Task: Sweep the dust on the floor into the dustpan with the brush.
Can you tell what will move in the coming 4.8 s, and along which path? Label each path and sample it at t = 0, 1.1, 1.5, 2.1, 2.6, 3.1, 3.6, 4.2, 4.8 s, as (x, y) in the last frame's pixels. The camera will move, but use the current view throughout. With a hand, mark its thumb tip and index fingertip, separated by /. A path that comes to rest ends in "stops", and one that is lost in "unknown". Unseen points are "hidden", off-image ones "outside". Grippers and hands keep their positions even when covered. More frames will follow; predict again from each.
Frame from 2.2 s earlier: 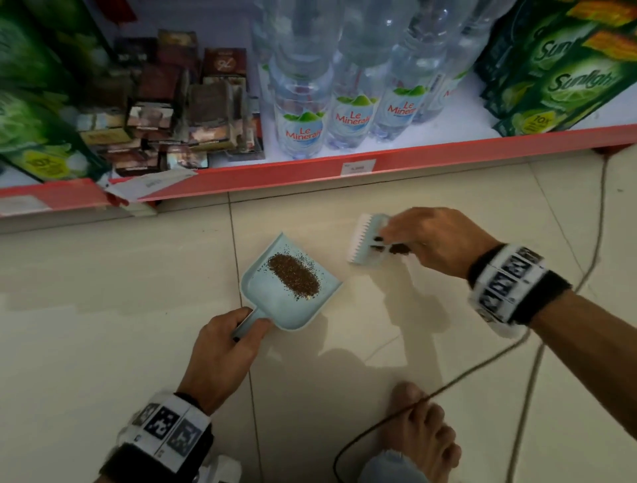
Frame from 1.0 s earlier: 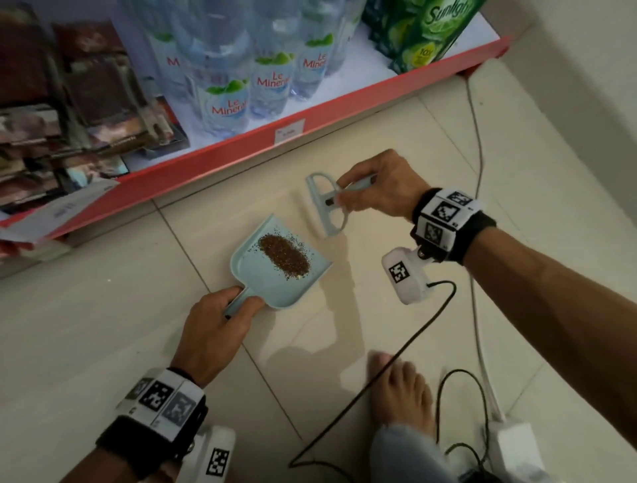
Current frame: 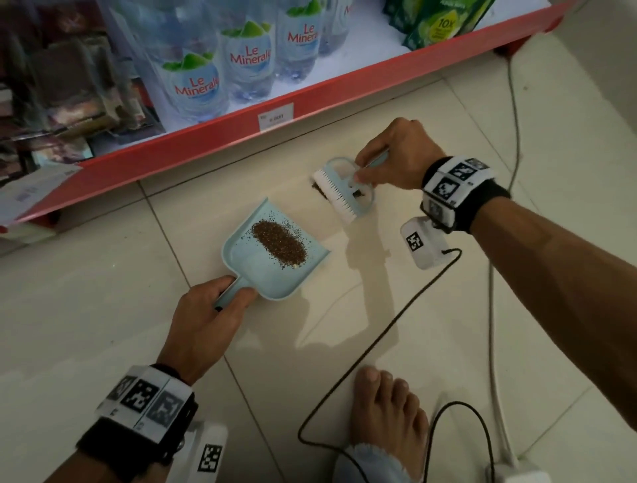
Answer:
light blue dustpan: (272, 252) (279, 243) (271, 240) (281, 239) (302, 237) (316, 230) (317, 230) (316, 231) (312, 230)
small light blue hand brush: (346, 186) (345, 133) (347, 189) (354, 168) (357, 173) (359, 166) (351, 175) (359, 175) (342, 143)
pile of brown dust: (280, 243) (287, 234) (278, 231) (288, 231) (308, 231) (323, 216) (323, 221) (320, 222) (314, 222)
left hand: (251, 289)/(233, 311) (259, 279)/(243, 299) (252, 275)/(235, 296) (262, 270)/(244, 290) (288, 258)/(274, 280) (304, 251)/(295, 270) (303, 251)/(293, 270) (305, 252)/(298, 271) (299, 254)/(285, 274)
right hand: (355, 178)/(358, 167) (352, 132)/(352, 136) (367, 187)/(355, 179) (363, 159)/(361, 165) (354, 177)/(359, 183) (365, 153)/(369, 161) (353, 154)/(360, 166) (363, 163)/(371, 178) (355, 139)/(352, 134)

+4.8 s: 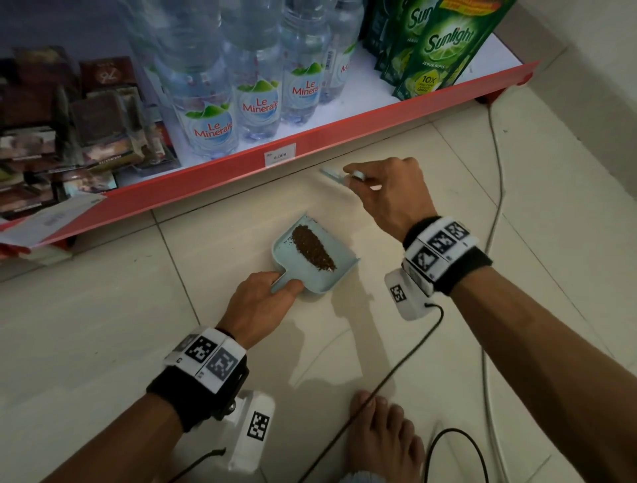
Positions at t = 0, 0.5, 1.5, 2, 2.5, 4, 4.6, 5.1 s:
light blue dustpan: (311, 256) (285, 267) (286, 274) (274, 283) (272, 282) (286, 281) (312, 266) (313, 268)
small light blue hand brush: (338, 178) (342, 228) (356, 209) (300, 179) (351, 216) (386, 176) (355, 225) (350, 220)
pile of brown dust: (313, 248) (287, 259) (291, 266) (277, 274) (275, 273) (289, 272) (314, 259) (314, 261)
left hand: (298, 278)/(284, 298) (270, 290)/(254, 311) (273, 301)/(253, 323) (258, 311)/(239, 335) (255, 310)/(236, 335) (267, 308)/(249, 331) (299, 288)/(287, 306) (302, 290)/(290, 306)
right hand: (350, 175)/(348, 171) (369, 223)/(356, 217) (366, 216)/(364, 229) (319, 179)/(307, 170) (370, 205)/(361, 201) (398, 165)/(392, 161) (369, 226)/(362, 226) (364, 217)/(359, 218)

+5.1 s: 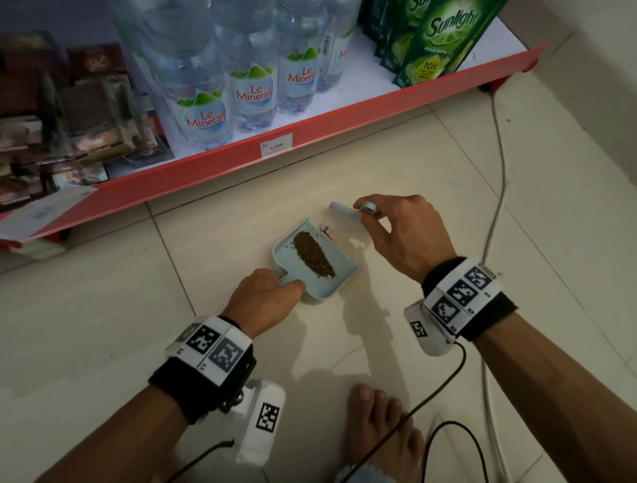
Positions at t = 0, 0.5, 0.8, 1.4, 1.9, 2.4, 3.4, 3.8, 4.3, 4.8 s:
light blue dustpan: (312, 261) (311, 263) (309, 265) (304, 269) (303, 270) (302, 270) (248, 302) (263, 294) (281, 285) (284, 281)
small light blue hand brush: (348, 212) (346, 229) (344, 219) (338, 229) (332, 227) (333, 225) (330, 227) (316, 203) (330, 223) (325, 236)
pile of brown dust: (313, 254) (311, 257) (309, 258) (305, 262) (304, 263) (304, 262) (248, 293) (263, 286) (280, 279) (283, 274)
left hand: (300, 284)/(288, 300) (298, 289)/(284, 303) (296, 291)/(284, 307) (293, 297)/(282, 312) (292, 297)/(280, 314) (292, 296)/(279, 316) (236, 332)/(220, 360) (249, 324)/(230, 350) (270, 310)/(257, 336) (275, 304)/(260, 329)
right hand: (363, 210)/(358, 210) (356, 220)/(355, 226) (357, 211)/(357, 211) (347, 223)/(348, 229) (340, 221)/(341, 229) (341, 218)/(341, 226) (360, 227)/(345, 221) (335, 210)/(327, 204) (348, 220)/(339, 218) (337, 225)/(332, 231)

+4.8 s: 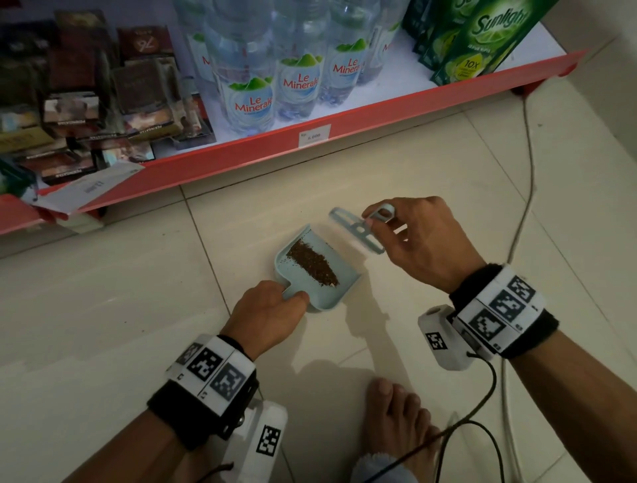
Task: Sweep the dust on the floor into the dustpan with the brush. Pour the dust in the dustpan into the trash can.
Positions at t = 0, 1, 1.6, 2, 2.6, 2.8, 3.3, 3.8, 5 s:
light blue dustpan: (314, 270) (304, 278) (304, 279) (297, 284) (291, 285) (292, 286) (276, 275) (95, 307) hidden
small light blue hand brush: (359, 228) (346, 232) (330, 258) (323, 259) (320, 247) (330, 242) (306, 246) (91, 260) hidden
pile of brown dust: (313, 263) (304, 271) (299, 273) (295, 277) (290, 279) (291, 280) (274, 267) (87, 300) hidden
left hand: (303, 293)/(289, 316) (295, 300)/(274, 321) (290, 302)/(271, 323) (284, 308)/(264, 328) (279, 307)/(261, 329) (280, 307)/(262, 329) (261, 302)/(243, 328) (88, 351)/(71, 403) unknown
right hand: (373, 217)/(366, 223) (357, 227)/(357, 236) (336, 243)/(337, 250) (332, 249)/(334, 255) (334, 232)/(334, 236) (342, 235)/(347, 244) (314, 231)/(312, 237) (69, 228)/(116, 242) unknown

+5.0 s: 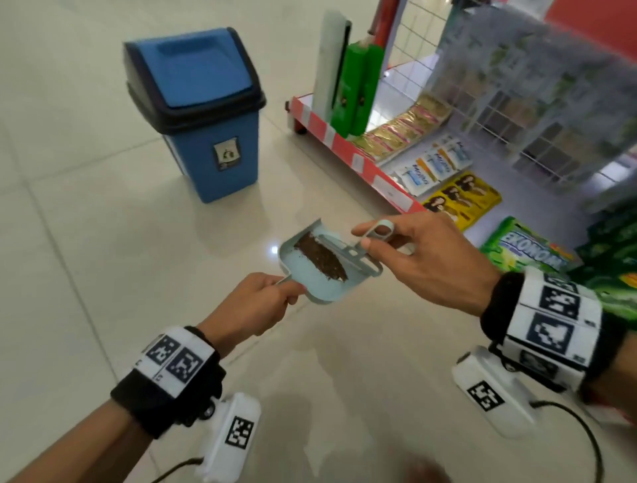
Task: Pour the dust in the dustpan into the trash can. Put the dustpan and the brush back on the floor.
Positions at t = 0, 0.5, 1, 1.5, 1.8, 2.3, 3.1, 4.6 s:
light blue dustpan: (321, 263) (197, 110) (197, 62) (202, 70) (207, 85) (199, 77) (193, 67) (134, 217)
small light blue hand brush: (352, 253) (223, 73) (197, 20) (192, 37) (197, 45) (198, 39) outside (147, 209)
blue trash can swing lid: (194, 68) (194, 68) (175, 32) (182, 49) (185, 55) (186, 56) (187, 64) (238, 84)
pile of brown dust: (321, 257) (192, 98) (191, 45) hidden hidden hidden hidden hidden
left hand: (304, 289)/(287, 305) (182, 121)/(176, 141) (178, 70)/(170, 66) (184, 59)/(168, 66) (191, 67)/(171, 72) (187, 60)/(153, 46) (156, 35)/(148, 54) (106, 206)/(92, 224)
right hand: (363, 236)/(351, 230) (232, 37)/(227, 41) outside/(196, 11) (196, 25)/(195, 38) (195, 36)/(192, 47) (192, 32)/(188, 43) outside (134, 185)/(139, 189)

